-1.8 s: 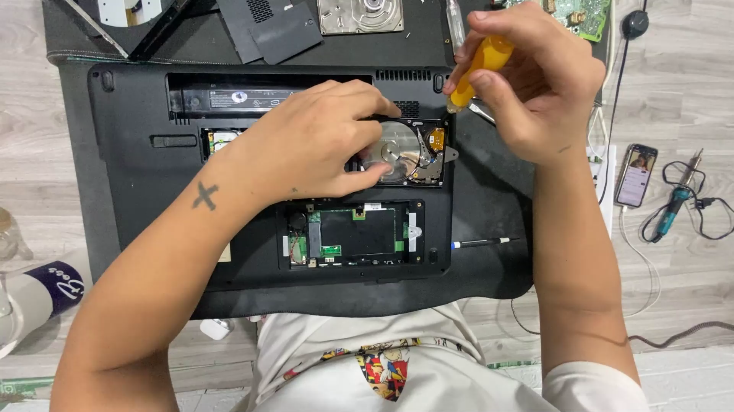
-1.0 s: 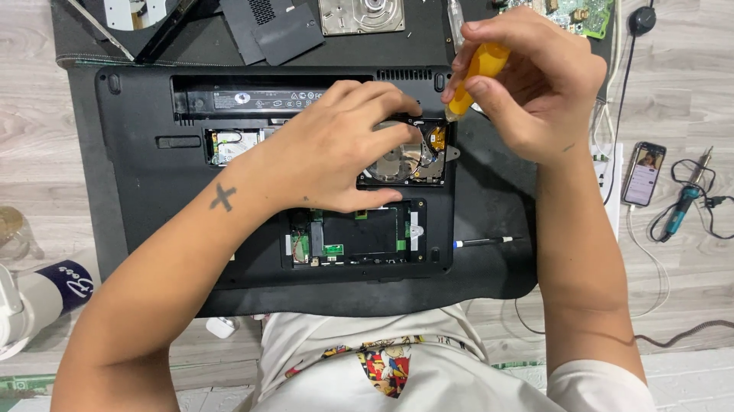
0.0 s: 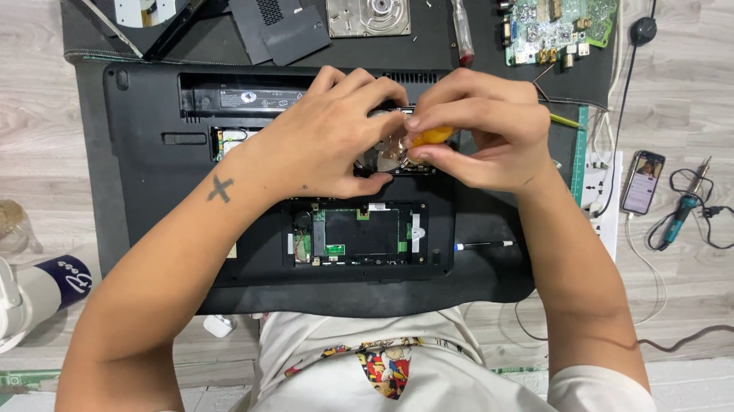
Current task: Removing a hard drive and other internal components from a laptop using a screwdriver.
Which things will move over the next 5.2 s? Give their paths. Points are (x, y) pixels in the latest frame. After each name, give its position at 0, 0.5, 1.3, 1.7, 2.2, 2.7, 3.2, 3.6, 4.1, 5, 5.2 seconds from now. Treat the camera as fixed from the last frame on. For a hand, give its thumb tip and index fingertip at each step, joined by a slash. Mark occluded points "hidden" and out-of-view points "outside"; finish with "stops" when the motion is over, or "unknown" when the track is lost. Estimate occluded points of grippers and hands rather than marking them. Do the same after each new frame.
yellow-handled screwdriver: (427, 137) (421, 142) (424, 165) (419, 164) (421, 158) (423, 164) (422, 158) (418, 152) (414, 159) (497, 98) (507, 91)
open hard drive with exposed platter: (392, 142) (390, 143) (392, 146) (388, 145) (387, 147) (387, 152) (385, 140) (386, 141) (385, 146) (406, 135) (407, 136)
left hand: (388, 176)/(388, 135) (389, 177)/(397, 127) (386, 178)/(404, 131) (388, 178)/(404, 134) (388, 182)/(404, 135) (392, 179)/(404, 144) (380, 172)/(390, 123) (390, 177)/(389, 145) (399, 170)/(400, 147) (393, 159)/(387, 152) (396, 157)/(388, 147)
right hand: (408, 146)/(414, 123) (403, 153)/(406, 131) (392, 178)/(398, 164) (407, 166)/(394, 157) (403, 171)/(395, 146) (421, 182)/(393, 181) (433, 164)/(393, 148) (424, 159)/(393, 131) (413, 172)/(389, 147) (487, 104)/(504, 58) (499, 95)/(524, 45)

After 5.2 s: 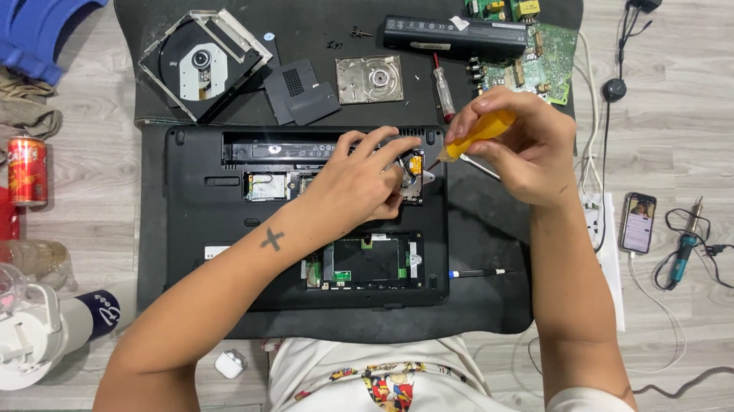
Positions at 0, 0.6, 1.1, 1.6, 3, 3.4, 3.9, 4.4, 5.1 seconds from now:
yellow-handled screwdriver: (470, 137) (440, 148) (439, 150) (437, 157) (433, 170) (433, 159) (430, 155) (433, 152) (443, 143)
open hard drive with exposed platter: (401, 176) (401, 176) (386, 176) (386, 176) (387, 176) (390, 176) (399, 182) stops
left hand: (394, 195)/(387, 186) (390, 195)/(383, 188) (367, 153)/(360, 149) (362, 99)/(351, 103) (402, 215)/(398, 149) (412, 206)/(414, 150) (415, 175)/(414, 172) (420, 175)/(421, 162) (418, 185)/(414, 176)
right hand: (466, 141)/(476, 105) (427, 158)/(420, 137) (428, 159)/(420, 143) (418, 181)/(425, 151) (422, 169)/(411, 174) (423, 166)/(419, 149) (429, 155)/(418, 142) (433, 152)/(422, 133) (442, 143)/(432, 121)

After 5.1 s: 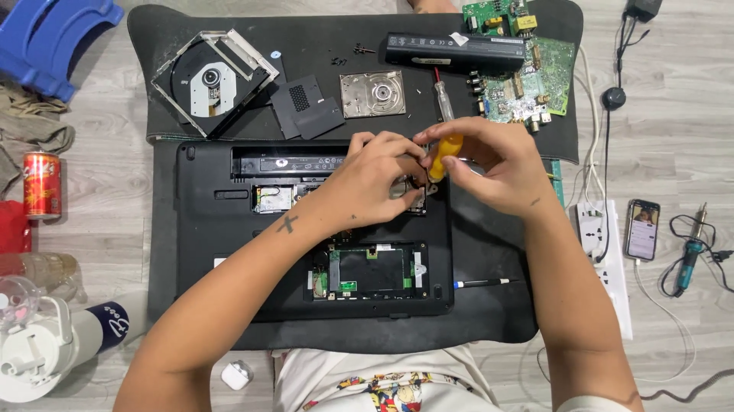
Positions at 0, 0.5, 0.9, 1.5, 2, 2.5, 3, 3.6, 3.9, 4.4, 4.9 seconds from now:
yellow-handled screwdriver: (444, 157) (460, 145) (471, 133) (474, 124) (457, 136) (457, 141) (480, 187) (466, 212) stops
open hard drive with exposed platter: (403, 189) (420, 193) (390, 187) (390, 187) (396, 188) stops
thin metal pry tool: (474, 171) (474, 171) (474, 171) (474, 171) (474, 171) (474, 171) (474, 171) (500, 189) (500, 192) (490, 150) (475, 187)
left hand: (421, 197)/(417, 187) (422, 185)/(418, 186) (354, 111)/(351, 113) (377, 102)/(374, 100) (405, 199)/(405, 190) (417, 213)/(414, 189) (416, 219)/(413, 190) (411, 219)/(412, 183) (412, 219)/(411, 189) (401, 221)/(405, 190) (405, 222)/(411, 190)
right hand: (443, 156)/(433, 136) (463, 140)/(460, 112) (483, 122)/(482, 92) (487, 115)/(486, 84) (463, 127)/(456, 101) (455, 126)/(448, 102) (461, 174)/(461, 150) (484, 182)/(496, 176) (489, 175)/(498, 173) (477, 139)/(469, 149) (483, 174)/(466, 181)

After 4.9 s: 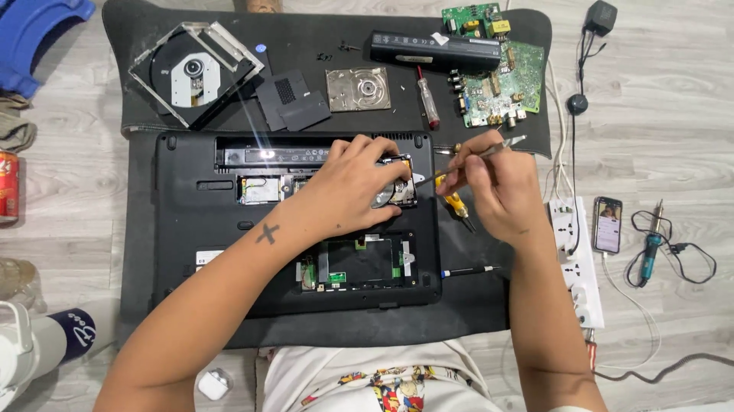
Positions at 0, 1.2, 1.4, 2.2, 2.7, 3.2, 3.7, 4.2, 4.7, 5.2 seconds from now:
thin metal pry tool: (469, 161) (455, 183) (456, 179) (464, 178) (478, 169) (476, 164) (479, 165) (474, 164) (476, 162) (469, 162)
right hand: (471, 158)/(454, 167) (459, 182)/(450, 185) (463, 176)/(452, 178) (478, 173)/(464, 177) (494, 161)/(476, 167) (496, 155)/(479, 158) (499, 156)/(484, 158) (493, 153)/(480, 155) (497, 152)/(484, 153) (491, 151)/(478, 151)

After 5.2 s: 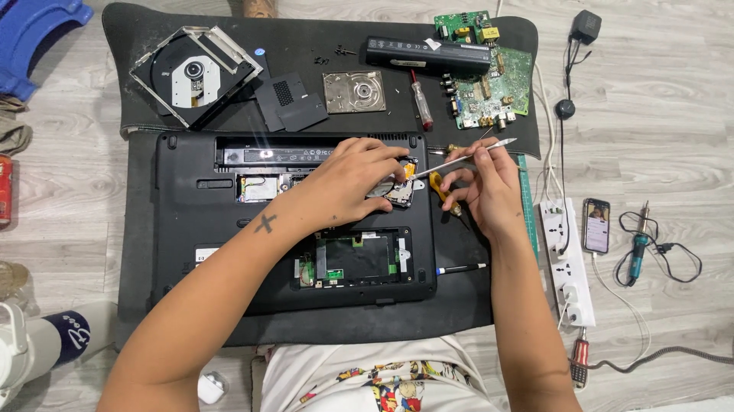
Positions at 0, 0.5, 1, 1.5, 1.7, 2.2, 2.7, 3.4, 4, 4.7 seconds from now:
thin metal pry tool: (461, 159) (453, 162) (456, 160) (453, 160) (452, 160) (453, 159) (452, 160) stops
left hand: (391, 211)/(396, 185) (392, 211)/(399, 185) (387, 212)/(395, 191) (377, 204)/(392, 183) (377, 206)/(393, 187) (394, 218)/(399, 185) (394, 217)/(401, 185) (395, 218)/(400, 185) (397, 217)/(399, 187) (399, 218)/(395, 201)
right hand: (482, 150)/(470, 150) (469, 150)/(457, 154) (472, 151)/(463, 148) (471, 151)/(463, 149) (469, 151)/(460, 149) (465, 153)/(462, 149) (450, 155)/(461, 150) stops

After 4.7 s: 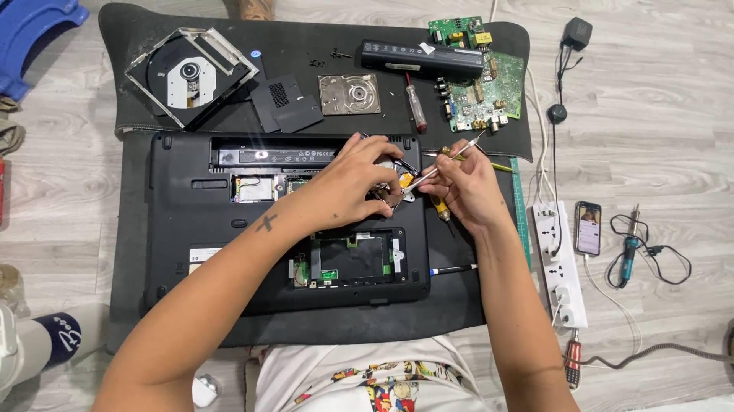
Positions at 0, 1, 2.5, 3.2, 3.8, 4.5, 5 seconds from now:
yellow-handled screwdriver: (439, 205) (439, 205) (439, 205) (439, 205) (439, 205) (436, 194) (441, 168)
thin metal pry tool: (442, 165) (479, 164) (494, 163) (475, 152) (444, 169) (430, 164) (430, 164)
small silver magnet bracket: (389, 196) (357, 114) (435, 100) (433, 117) stops
left hand: (393, 218)/(390, 202) (358, 125)/(366, 109) (424, 88)/(428, 94) (388, 181)/(392, 163) (374, 212)/(387, 161) (367, 219)/(387, 162) (376, 226)/(387, 179)
right hand: (441, 158)/(450, 153) (476, 155)/(475, 144) (474, 157)/(467, 161) (473, 158)/(455, 159) (446, 172)/(442, 159) (437, 213)/(438, 183) (434, 182)/(446, 157)

